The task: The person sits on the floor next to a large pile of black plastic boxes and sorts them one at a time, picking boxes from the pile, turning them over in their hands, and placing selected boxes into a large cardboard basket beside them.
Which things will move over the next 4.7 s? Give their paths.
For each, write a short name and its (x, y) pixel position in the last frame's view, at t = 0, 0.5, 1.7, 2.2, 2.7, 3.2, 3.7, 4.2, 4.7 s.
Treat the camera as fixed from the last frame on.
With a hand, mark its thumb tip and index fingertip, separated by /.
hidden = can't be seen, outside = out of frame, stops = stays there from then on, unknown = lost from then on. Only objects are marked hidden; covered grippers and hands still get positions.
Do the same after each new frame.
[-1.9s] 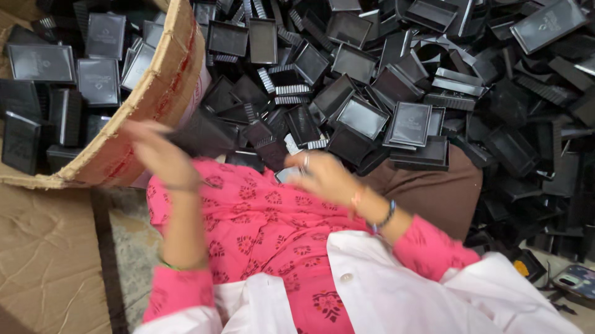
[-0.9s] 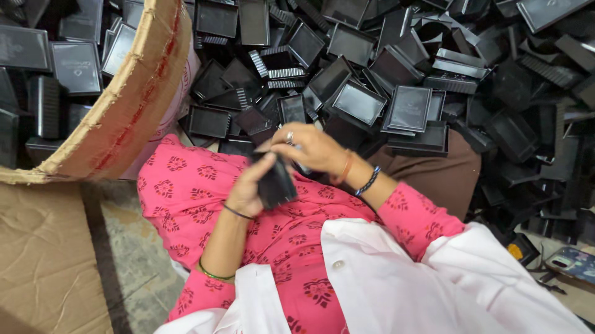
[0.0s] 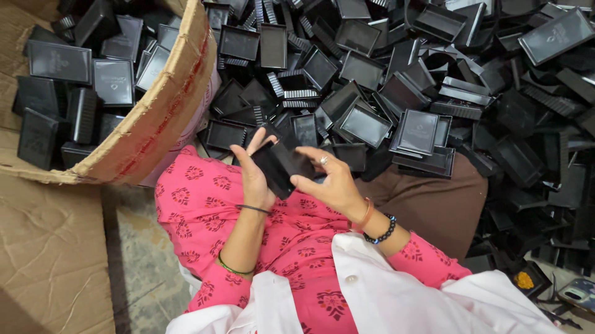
black plastic box half: (296, 163) (289, 187) hidden hidden hidden hidden hidden hidden hidden
black plastic box half: hidden hidden (287, 198) (280, 183) (279, 182) hidden hidden hidden hidden
black plastic box half: hidden hidden (313, 130) (287, 160) (281, 178) (45, 64) (53, 31) stops
black plastic box half: hidden hidden hidden hidden (317, 157) (317, 154) (235, 163) (276, 179) (266, 170)
black plastic box half: hidden hidden hidden hidden hidden hidden (278, 154) (287, 144) (274, 162)
left hand: (238, 149)/(268, 131) (278, 158)/(277, 144) (251, 160)/(286, 162) (236, 146)/(273, 132) (241, 149)/(272, 156) (168, 120)/(180, 111) (208, 141)/(216, 137) (263, 134)/(279, 134) (230, 138)/(263, 132)
right hand: (293, 183)/(296, 154) (296, 194)/(292, 168) (316, 139)/(310, 128) (294, 184)/(299, 151) (289, 208)/(288, 173) (319, 169)/(319, 165) (278, 155)/(290, 142) (285, 168)/(299, 126) (279, 197)/(279, 161)

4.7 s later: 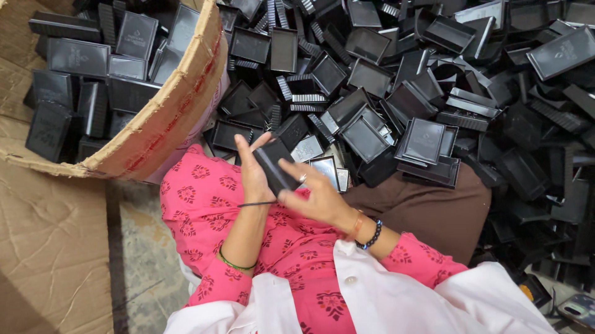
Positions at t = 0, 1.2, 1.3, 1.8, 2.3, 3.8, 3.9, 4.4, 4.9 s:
black plastic box half: (271, 172) (280, 189) (207, 136) hidden hidden hidden hidden hidden hidden
black plastic box half: (279, 164) (280, 184) (206, 136) (133, 94) stops
black plastic box half: hidden (324, 174) (303, 178) (277, 166) (290, 188) hidden hidden hidden hidden
black plastic box half: hidden hidden hidden hidden hidden (302, 187) (287, 176) (306, 210) (281, 175)
black plastic box half: hidden hidden hidden hidden hidden hidden hidden (315, 166) (300, 162)
left hand: (236, 138)/(269, 134) (252, 145)/(252, 158) (164, 126)/(188, 138) (265, 148)/(262, 139) (250, 155)/(288, 152) (289, 162)/(287, 164) (277, 156)/(276, 151) (296, 160)/(318, 181) (250, 143)/(283, 136)
right hand: (282, 199)/(284, 163) (287, 205)/(292, 182) (305, 183)/(313, 163) (299, 174)/(306, 170) (311, 149)/(325, 138) (306, 196)/(311, 184) (304, 187)/(312, 170) (330, 158)/(335, 151) (298, 187)/(303, 154)

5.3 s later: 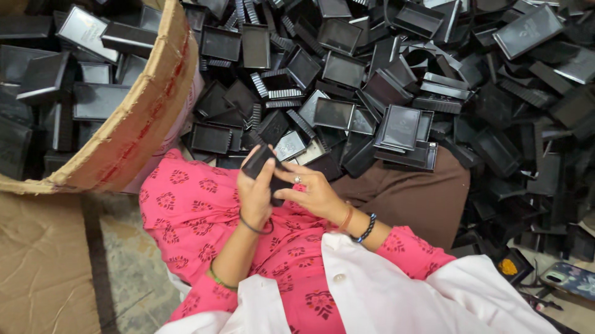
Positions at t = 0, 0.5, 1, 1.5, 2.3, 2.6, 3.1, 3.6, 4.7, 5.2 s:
black plastic box half: hidden (305, 160) (262, 171) (269, 168) (229, 144) hidden hidden hidden hidden hidden
black plastic box half: (333, 113) (333, 113) (317, 111) (288, 143) (229, 144) hidden hidden hidden hidden hidden
black plastic box half: hidden hidden hidden hidden hidden (275, 133) (273, 165) (269, 166) (95, 66) hidden
black plastic box lid: (400, 127) (400, 127) (400, 127) (400, 127) (400, 127) (400, 127) (400, 127) (399, 129) (98, 67) hidden
black plastic box half: hidden hidden hidden hidden hidden hidden hidden hidden (383, 132) (258, 153)
left hand: (269, 158)/(261, 142) (234, 136)/(242, 146) (248, 141)/(250, 144) (237, 134)/(272, 130) (185, 134)/(191, 136) (170, 138)/(207, 139) (252, 149)/(261, 131) (237, 141)/(263, 139) (128, 87)/(162, 88) (253, 137)/(259, 136)
right hand: (281, 192)/(279, 166) (313, 155)/(313, 154) (316, 128)/(318, 124) (284, 166)/(291, 132) (281, 164)/(275, 146) (289, 150)/(280, 137) (303, 166)/(305, 159) (375, 136)/(402, 116) (370, 142)/(401, 119) (298, 157)/(305, 142)

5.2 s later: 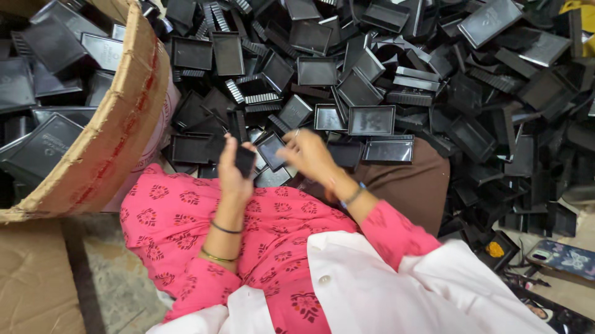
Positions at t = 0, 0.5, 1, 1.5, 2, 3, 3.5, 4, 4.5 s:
black plastic box half: (242, 160) (280, 182) (275, 177) (265, 192) (255, 184) hidden hidden hidden hidden
black plastic box half: (272, 151) (274, 157) (280, 174) (276, 179) (258, 180) hidden hidden hidden hidden
black plastic box half: hidden hidden hidden hidden hidden (240, 171) (273, 201) (261, 186) (263, 184)
black plastic box half: hidden hidden hidden hidden hidden (318, 153) (290, 176) (272, 175) (272, 173)
left hand: (236, 144)/(241, 142) (248, 153)/(262, 147) (261, 162)/(266, 157) (225, 159)/(264, 160) (217, 158)/(255, 154) (233, 161)/(228, 151) (268, 158)/(272, 162) (218, 154)/(255, 142) (220, 154)/(256, 141)
right hand: (283, 160)/(289, 145) (293, 149)/(300, 131) (274, 195)/(275, 154) (272, 188)/(279, 159) (264, 210)/(263, 174) (320, 170)/(320, 164) (296, 152)/(294, 147) (271, 188)/(269, 155) (271, 188)/(270, 155)

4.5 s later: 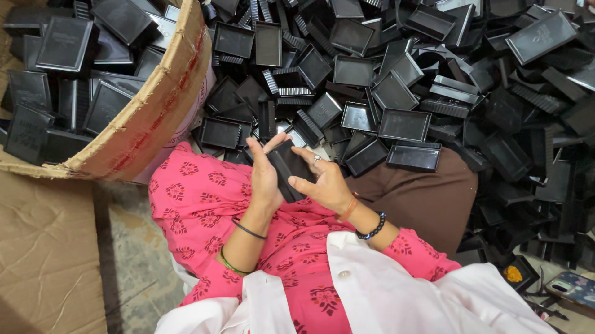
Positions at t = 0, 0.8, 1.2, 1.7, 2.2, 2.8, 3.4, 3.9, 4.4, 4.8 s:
black plastic box half: hidden (292, 173) (281, 175) (244, 173) (285, 158) (255, 137) hidden hidden hidden hidden
black plastic box half: hidden hidden hidden (285, 136) (296, 129) (252, 132) hidden hidden hidden hidden
black plastic box half: hidden hidden hidden hidden hidden hidden (276, 163) (282, 169) (303, 173) (288, 150)
black plastic box half: hidden hidden hidden hidden hidden hidden hidden (392, 99) (314, 133) (295, 145)
left hand: (246, 141)/(281, 134) (218, 138)/(233, 141) (267, 158)/(270, 157) (230, 142)/(240, 145) (260, 118)/(278, 118) (258, 129)/(251, 117) (276, 143)/(274, 141) (275, 146)/(272, 140) (306, 125)/(310, 128) (254, 121)/(286, 118)
right hand: (292, 181)/(294, 148) (302, 185)/(298, 161) (286, 196)/(285, 189) (298, 145)/(294, 143) (292, 153)/(305, 118) (301, 146)/(299, 131) (291, 176)/(290, 172) (369, 114)/(369, 105) (311, 150)/(330, 121) (292, 168)/(299, 138)

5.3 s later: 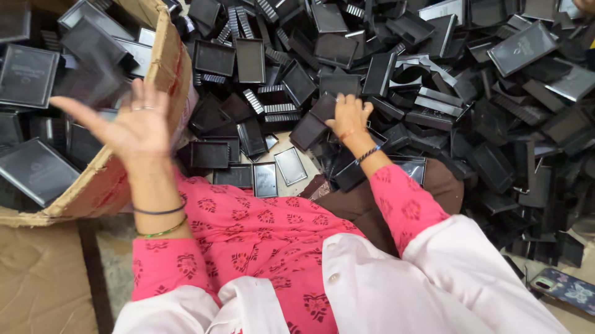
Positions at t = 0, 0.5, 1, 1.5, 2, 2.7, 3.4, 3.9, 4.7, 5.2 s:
black plastic box half: (327, 109) (215, 153) (264, 201) (263, 165) (275, 171) hidden hidden hidden hidden hidden
black plastic box half: (265, 179) (266, 181) (290, 173) (267, 153) (276, 165) hidden hidden hidden hidden hidden
black plastic box half: hidden hidden hidden hidden hidden (257, 171) (276, 179) (268, 167) hidden hidden
black plastic box half: hidden hidden hidden hidden hidden hidden (291, 143) (277, 167) hidden hidden
black plastic box half: hidden hidden hidden hidden hidden hidden (340, 91) (340, 91) (336, 88) (252, 164)
left hand: (88, 105)/(127, 92) (204, 141)/(187, 128) (262, 158)/(268, 160) (227, 131)/(258, 125) (243, 143)/(260, 153) (241, 152)/(235, 143) (259, 135)/(273, 143) (261, 147)/(268, 144) (232, 122)/(239, 132) (242, 138)/(253, 137)
right hand: (326, 119)/(338, 97) (271, 179)/(265, 175) (292, 148)/(285, 147) (268, 173)/(271, 138) (272, 190)/(274, 174) (276, 169)/(279, 168) (285, 166)/(299, 128) (276, 184)/(277, 154) (339, 116)/(339, 113) (326, 115)/(327, 97)

